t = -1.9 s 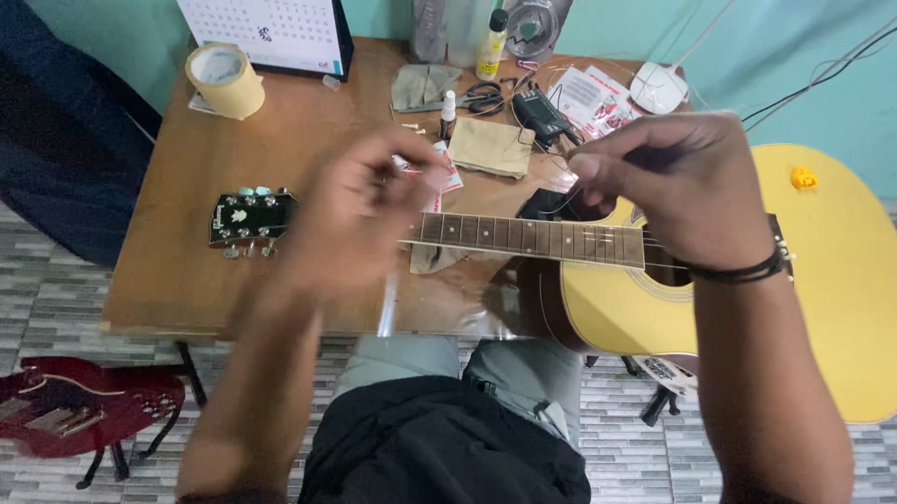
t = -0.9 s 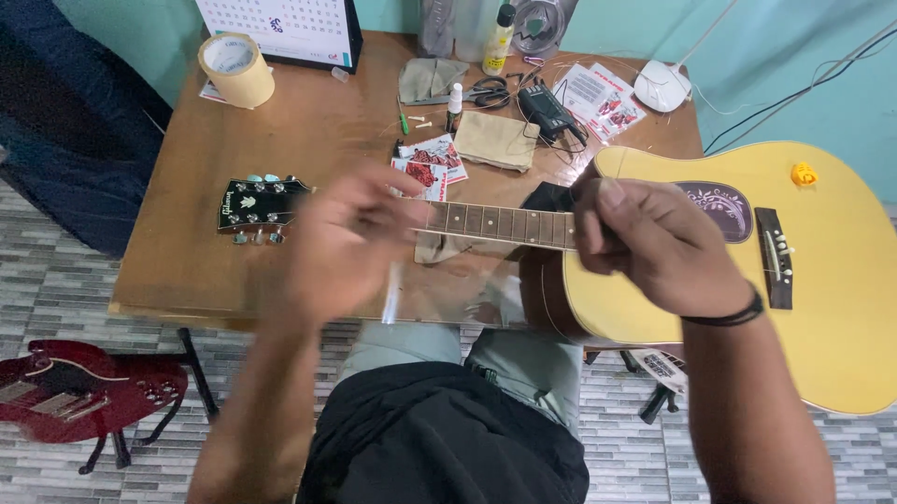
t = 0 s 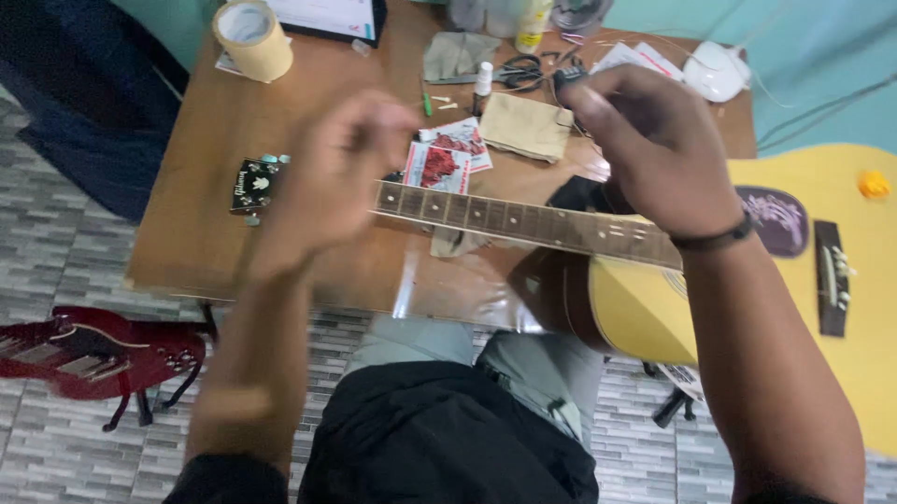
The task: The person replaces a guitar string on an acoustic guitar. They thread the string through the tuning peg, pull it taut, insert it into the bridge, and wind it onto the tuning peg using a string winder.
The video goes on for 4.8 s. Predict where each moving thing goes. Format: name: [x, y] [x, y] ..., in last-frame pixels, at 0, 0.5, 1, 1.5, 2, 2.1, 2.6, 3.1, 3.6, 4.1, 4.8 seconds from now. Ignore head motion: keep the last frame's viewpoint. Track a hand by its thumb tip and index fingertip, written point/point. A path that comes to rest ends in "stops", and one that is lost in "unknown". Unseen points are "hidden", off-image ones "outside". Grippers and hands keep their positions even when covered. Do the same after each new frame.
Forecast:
thin metal guitar string: [533, 101] [550, 41] [561, 40] [560, 47] [547, 11] [547, 9] [540, 7] outside outside outside [589, 12]
left hand: [393, 112]/[416, 131] [459, 46]/[456, 67] [461, 78]/[453, 59] [479, 69]/[472, 68] outside outside outside outside outside [556, 6]/[533, 25] outside/[513, 24]
right hand: [572, 92]/[572, 109] outside/[557, 43] [604, 1]/[603, 38] [592, 11]/[590, 49] [575, 12]/[580, 17] [559, 20]/[566, 17] [559, 34]/[559, 33] [592, 6]/[603, 22] outside outside [649, 14]/[660, 40]

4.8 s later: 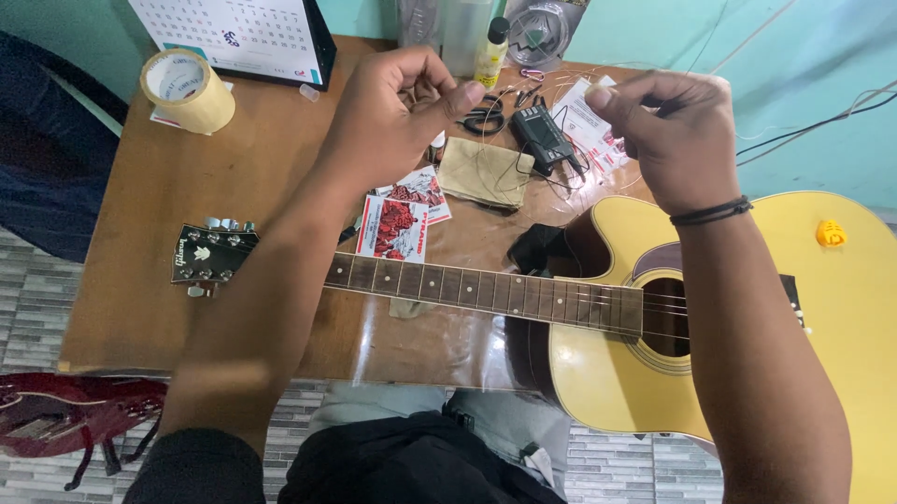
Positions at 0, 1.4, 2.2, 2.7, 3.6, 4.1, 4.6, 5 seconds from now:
thin metal guitar string: [526, 95] [461, 85] [551, 232] [610, 476] [582, 456] [564, 247] [245, 283] [496, 301]
left hand: [479, 88]/[444, 112] [406, 40]/[401, 69] [532, 236]/[541, 268] outside [545, 446]/[537, 404] [322, 169]/[320, 174] [241, 181]/[222, 151] [373, 198]/[343, 139]
right hand: [590, 91]/[603, 117] [592, 102]/[590, 108] [585, 188]/[562, 126] [606, 429]/[624, 446] [616, 461]/[630, 464] outside outside [685, 377]/[688, 392]

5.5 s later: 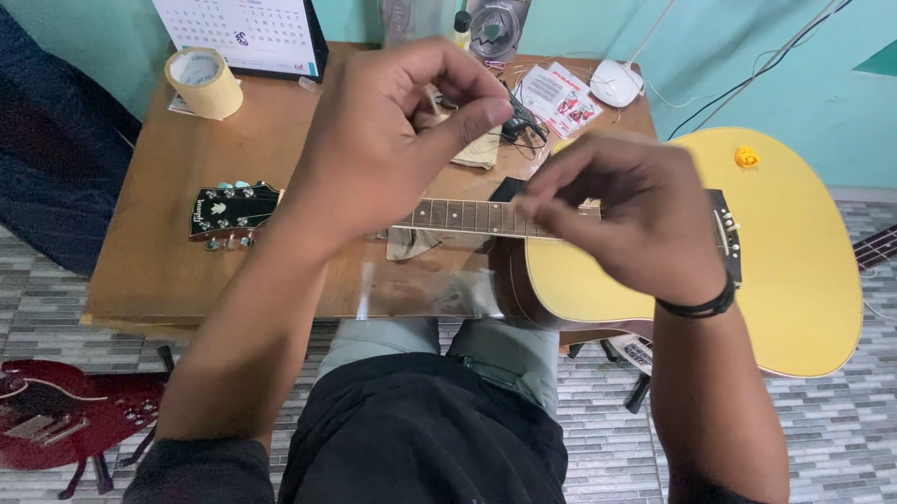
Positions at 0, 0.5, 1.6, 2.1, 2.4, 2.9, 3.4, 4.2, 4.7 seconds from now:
thin metal guitar string: [516, 151] [585, 143] [690, 183] [672, 182] [667, 185] [663, 184] [660, 200] [665, 199] [648, 198]
left hand: [507, 105]/[497, 107] [538, 149]/[530, 144] [629, 154]/[604, 162] [601, 162]/[592, 168] [594, 168]/[578, 172] [595, 175]/[577, 181] [591, 180]/[574, 183] [599, 178]/[578, 180] [578, 176]/[559, 181]
right hand: [518, 200]/[537, 192] [650, 124]/[660, 129] [765, 231]/[776, 229] [743, 228]/[755, 232] [744, 232]/[747, 233] [748, 232]/[750, 237] [748, 237]/[746, 240] [743, 222]/[751, 227] [730, 231]/[740, 234]

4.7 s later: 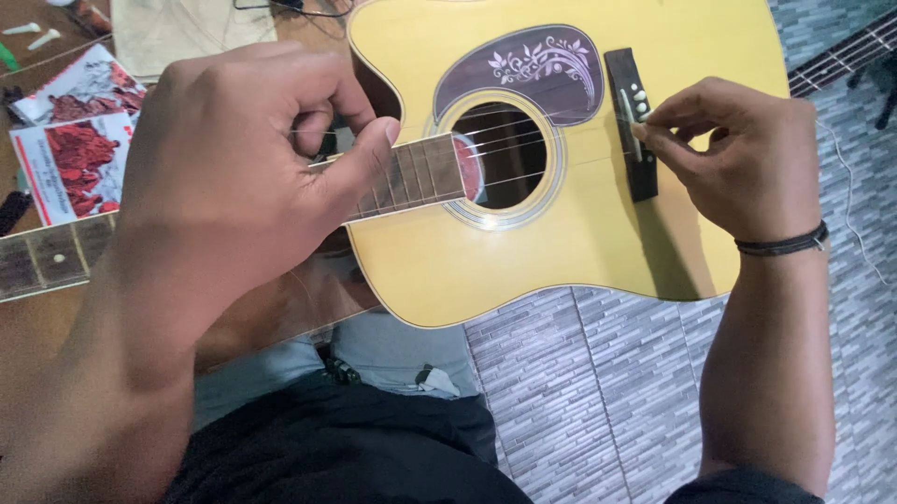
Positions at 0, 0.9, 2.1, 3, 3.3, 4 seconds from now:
thin metal guitar string: [516, 122] [134, 160] [49, 160] [344, 150] [410, 149] [560, 149]
white bridge pin: [43, 39] [43, 39] [6, 52] [402, 127] [410, 121] [681, 127]
left hand: [379, 130]/[341, 156] outside outside [171, 150]/[150, 44] [400, 168]/[393, 116] [423, 176]/[411, 176]
right hand: [639, 129]/[652, 134] [235, 114]/[249, 103] [10, 62]/[41, 59] [397, 141]/[415, 143] [413, 139]/[416, 125] [683, 131]/[699, 139]

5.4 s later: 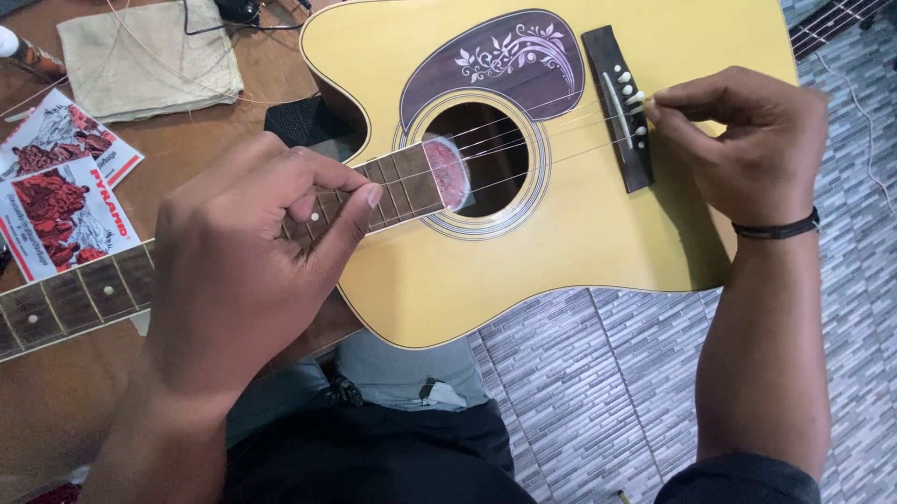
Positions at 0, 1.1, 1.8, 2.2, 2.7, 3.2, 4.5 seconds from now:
thin metal guitar string: [491, 151] [481, 150] [480, 153] [470, 152] [288, 212] outside outside
left hand: [368, 185]/[352, 201] [369, 186]/[353, 196] [367, 193]/[349, 201] [349, 194]/[331, 204] [148, 255]/[152, 249] outside outside
right hand: [653, 102]/[662, 103] [636, 108]/[648, 108] [644, 110]/[651, 136] [646, 112]/[652, 138] [476, 171]/[472, 128] [45, 310]/[67, 305] outside

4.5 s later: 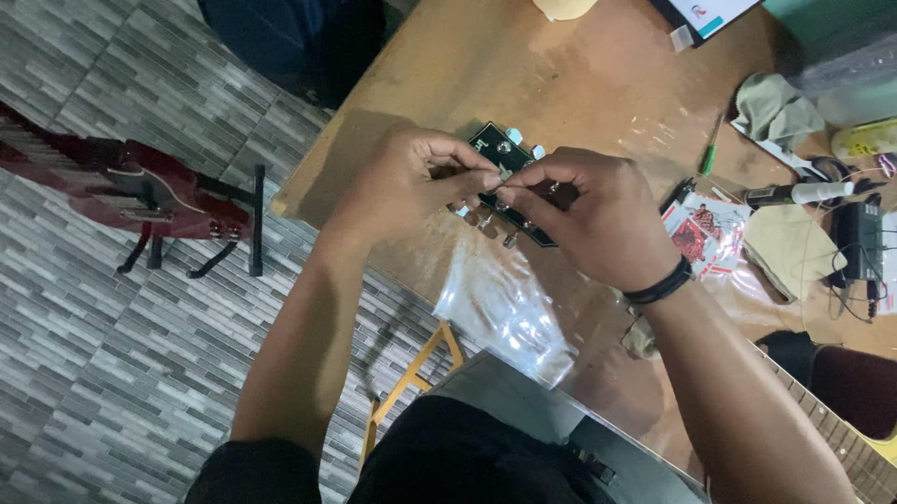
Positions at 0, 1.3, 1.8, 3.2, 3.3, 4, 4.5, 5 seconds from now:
thin metal guitar string: [500, 183] [504, 183] [513, 169] [596, 221] [608, 230] [655, 263] [657, 254] [629, 247]
black string winder: [609, 222] [609, 222] [609, 222] [609, 222] [609, 222] [609, 222] [609, 222] [618, 192]
left hand: [498, 182]/[500, 176] [493, 192]/[501, 173] [505, 174]/[505, 152] [546, 125]/[543, 135] [581, 139]/[563, 147] [622, 137]/[584, 126] [629, 132]/[596, 127] [586, 128]/[577, 123]
right hand: [503, 194]/[505, 189] [514, 188]/[515, 184] [513, 180]/[516, 176] [625, 241]/[619, 231] [634, 258]/[625, 245] outside [704, 256]/[694, 231] [633, 208]/[635, 192]

